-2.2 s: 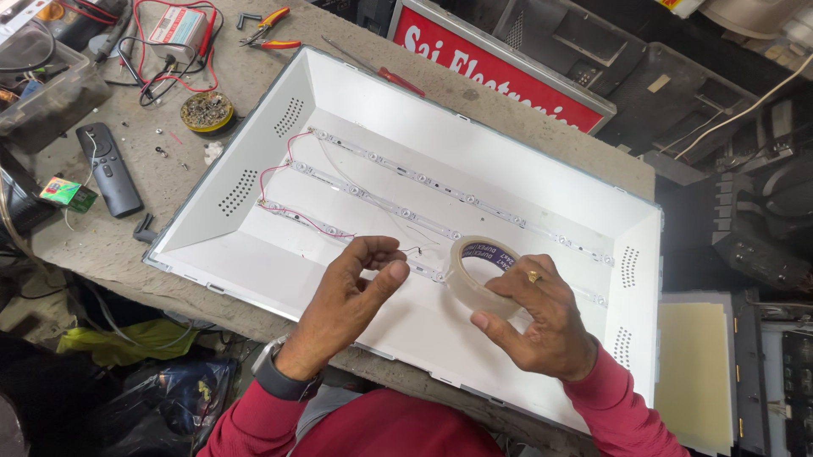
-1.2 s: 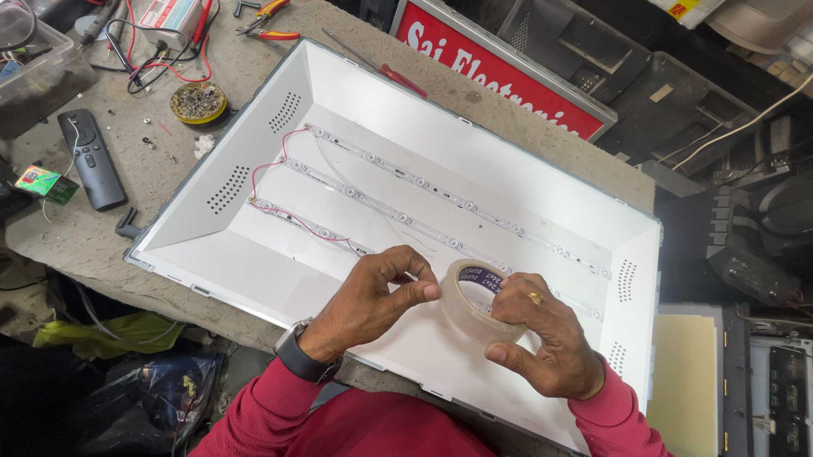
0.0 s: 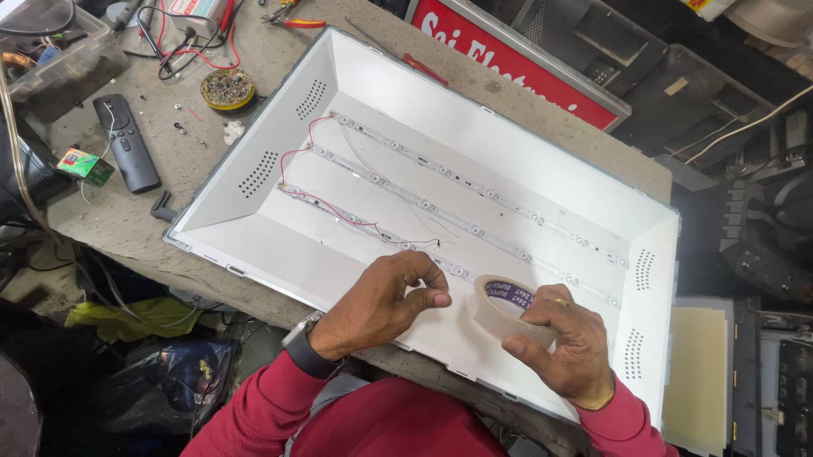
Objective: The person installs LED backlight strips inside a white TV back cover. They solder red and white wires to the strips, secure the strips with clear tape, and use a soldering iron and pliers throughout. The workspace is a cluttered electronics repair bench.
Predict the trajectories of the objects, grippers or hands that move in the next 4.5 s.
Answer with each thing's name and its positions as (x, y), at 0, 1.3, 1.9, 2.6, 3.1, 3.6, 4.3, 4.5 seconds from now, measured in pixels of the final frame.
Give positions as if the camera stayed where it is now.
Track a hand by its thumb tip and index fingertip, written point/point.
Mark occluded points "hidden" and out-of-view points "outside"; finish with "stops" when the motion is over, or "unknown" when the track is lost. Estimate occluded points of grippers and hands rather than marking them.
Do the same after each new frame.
roll of clear tape: (511, 311) (416, 225) (459, 217) (447, 194) (428, 194) (421, 195) hidden hidden
thin white wire: (373, 176) (373, 176) (373, 176) (373, 176) (387, 143) (397, 159) hidden hidden
left hand: (445, 296)/(439, 291) (367, 163)/(367, 163) (394, 171)/(394, 171) (395, 171)/(395, 166) (391, 172)/(386, 155) (404, 182)/(397, 182) (403, 178)/(406, 187) (408, 185)/(415, 193)
right hand: (503, 345)/(520, 324) (412, 195)/(416, 189) (440, 192)/(452, 192) (433, 196)/(442, 187) (435, 198)/(437, 212) (429, 198)/(439, 211) (426, 192)/(439, 203) (424, 194)/(438, 196)

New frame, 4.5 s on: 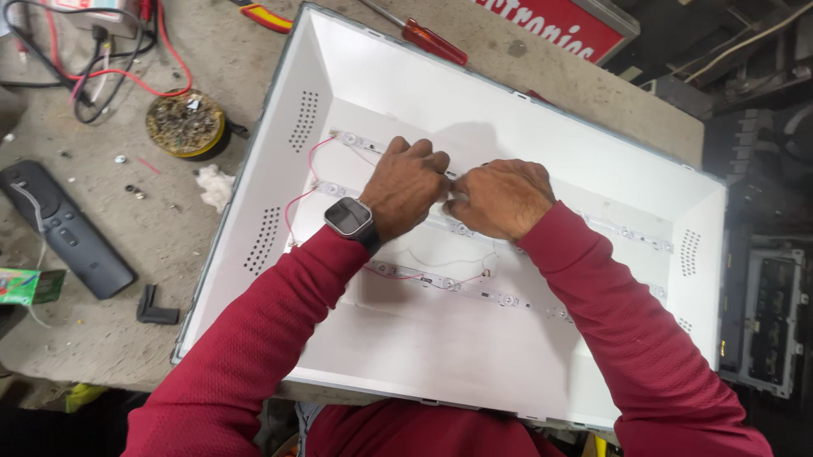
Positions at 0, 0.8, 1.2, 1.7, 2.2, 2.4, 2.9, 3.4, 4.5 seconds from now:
roll of clear tape: hidden (529, 221) (524, 206) (518, 211) (523, 209) (522, 209) (519, 215) (517, 211) (456, 157)
yellow soldering iron: hidden (619, 453) (619, 453) hidden hidden hidden hidden hidden outside
thin white wire: hidden (473, 211) (423, 193) (405, 189) (439, 203) (443, 203) (393, 181) (466, 211) (466, 211)
left hand: (428, 189)/(437, 198) (439, 197)/(442, 200) (471, 241)/(488, 237) (463, 232)/(458, 231) (467, 271)/(458, 259) (466, 262)/(471, 248) (445, 220)/(464, 199) (473, 255)/(472, 191) (454, 147)/(455, 154)
right hand: (453, 206)/(467, 201) (512, 207)/(528, 198) (517, 177)/(526, 175) (510, 188)/(518, 184) (501, 218)/(514, 187) (503, 219)/(509, 190) (501, 218)/(493, 210) (502, 196)/(514, 166) outside/(590, 444)

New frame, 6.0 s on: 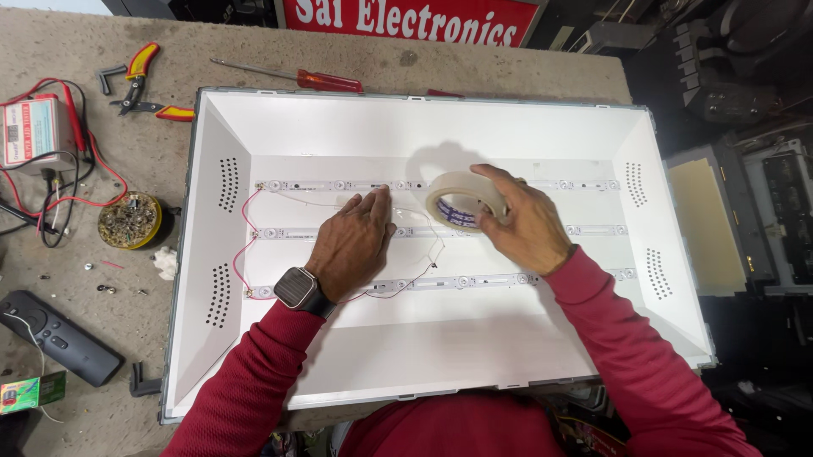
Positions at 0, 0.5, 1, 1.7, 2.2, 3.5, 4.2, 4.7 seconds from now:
roll of clear tape: (464, 202) (495, 222) (488, 220) (486, 217) (482, 204) (430, 179) (464, 203) (482, 218)
yellow soldering iron: hidden (629, 397) (629, 397) (629, 397) hidden (658, 406) hidden hidden
left hand: (392, 225)/(382, 185) (425, 251)/(418, 211) (436, 263)/(424, 217) (408, 243)/(380, 203) (458, 204)/(452, 183) (422, 158)/(425, 163) (468, 179)/(476, 144) (426, 241)/(439, 184)
right hand: (481, 217)/(478, 165) (518, 233)/(501, 187) (514, 229)/(492, 187) (513, 226)/(494, 179) (488, 218)/(511, 171) (692, 386)/(657, 382) (517, 250)/(538, 222) (509, 198)/(488, 208)

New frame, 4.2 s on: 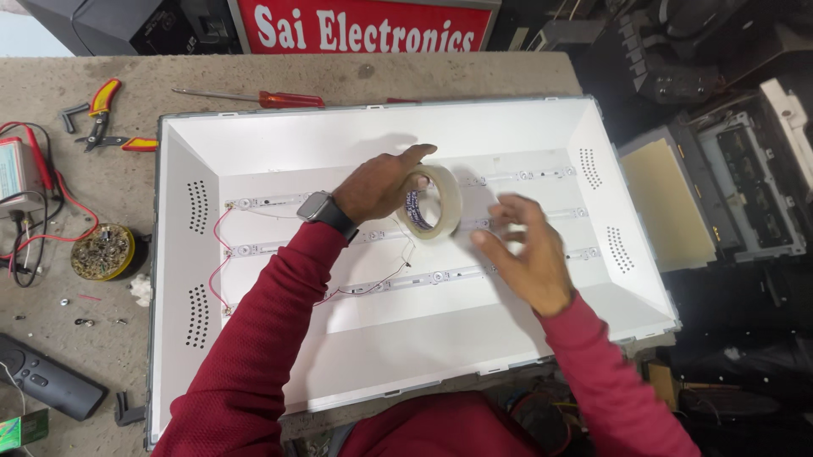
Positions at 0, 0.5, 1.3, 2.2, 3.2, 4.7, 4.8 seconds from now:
roll of clear tape: (429, 202) (447, 214) (454, 227) (449, 277) (469, 290) (458, 286) (459, 285)
left hand: (430, 178)/(435, 145) (398, 242)/(405, 187) (419, 268)/(411, 229) (416, 266)/(418, 243) (389, 279)/(382, 283) (397, 267)/(420, 257) (397, 265)/(421, 257)
right hand: (483, 240)/(500, 212) (470, 192)/(453, 204) (470, 217)/(458, 217) (457, 276)/(454, 267) (482, 279)/(495, 252) (465, 266)/(465, 248) (465, 265)/(464, 248)

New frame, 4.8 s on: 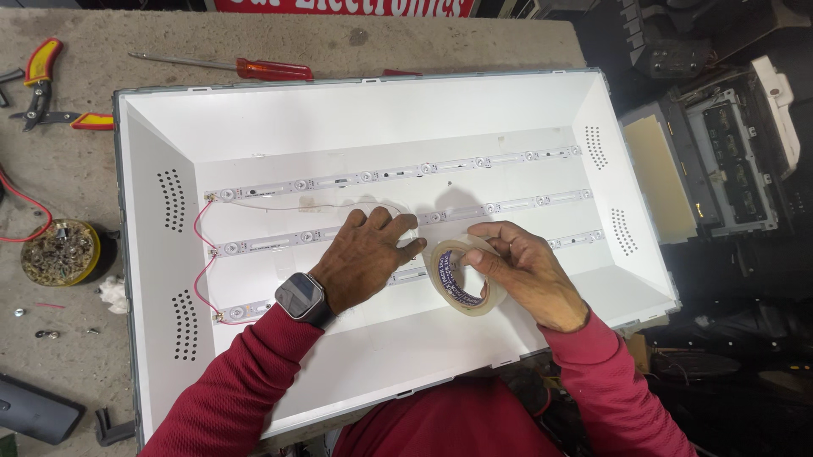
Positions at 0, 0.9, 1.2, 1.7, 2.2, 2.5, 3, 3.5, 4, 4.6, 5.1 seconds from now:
roll of clear tape: (465, 274) (460, 269) (459, 268) (458, 270) (450, 255) (419, 222) (411, 209) (406, 208) (408, 208) (393, 190) (397, 271)
yellow soldering iron: hidden (741, 438) (741, 438) (741, 438) (741, 438) (741, 438) (657, 359) (745, 397) (598, 263) (617, 286) (746, 445)
left hand: (396, 253)/(421, 243) (387, 245)/(402, 228) (386, 249)/(404, 224) (384, 242)/(399, 210) (457, 304)/(451, 184) (442, 246)/(395, 151) (432, 216)/(377, 146) (420, 209)/(369, 151) (425, 216)/(381, 140) (392, 185)/(371, 133) (401, 277)/(382, 199)
right hand: (473, 254)/(468, 234) (474, 252)/(469, 229) (469, 254)/(464, 230) (467, 255)/(461, 231) (493, 199)/(458, 211) (638, 328)/(601, 331) (663, 344)/(616, 326) (738, 384)/(717, 389) (556, 207)/(541, 218) (553, 223)/(546, 231) (742, 448)/(717, 452)

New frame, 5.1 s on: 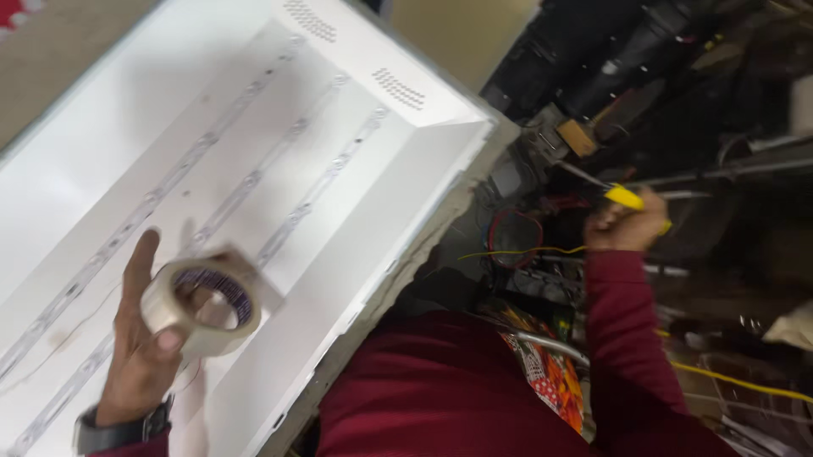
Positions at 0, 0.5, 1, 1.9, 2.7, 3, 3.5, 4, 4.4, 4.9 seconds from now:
roll of clear tape: (203, 307) (220, 315) (74, 446) (253, 334) (244, 384) (228, 342) (95, 367) (127, 385) (109, 433) (100, 445)
yellow soldering iron: (620, 196) (559, 207) (442, 223) hidden hidden hidden hidden hidden hidden hidden
left hand: (171, 332)/(143, 250) (210, 340)/(159, 259) outside outside (199, 442)/(179, 448) outside outside outside outside outside
right hand: (651, 178)/(632, 199) (576, 195)/(566, 196) (469, 158)/(448, 168) (317, 358)/(294, 334) (323, 374)/(302, 358) (254, 359)/(237, 325) (63, 371)/(54, 337) (119, 402)/(103, 367) outside/(90, 426) outside/(90, 437)

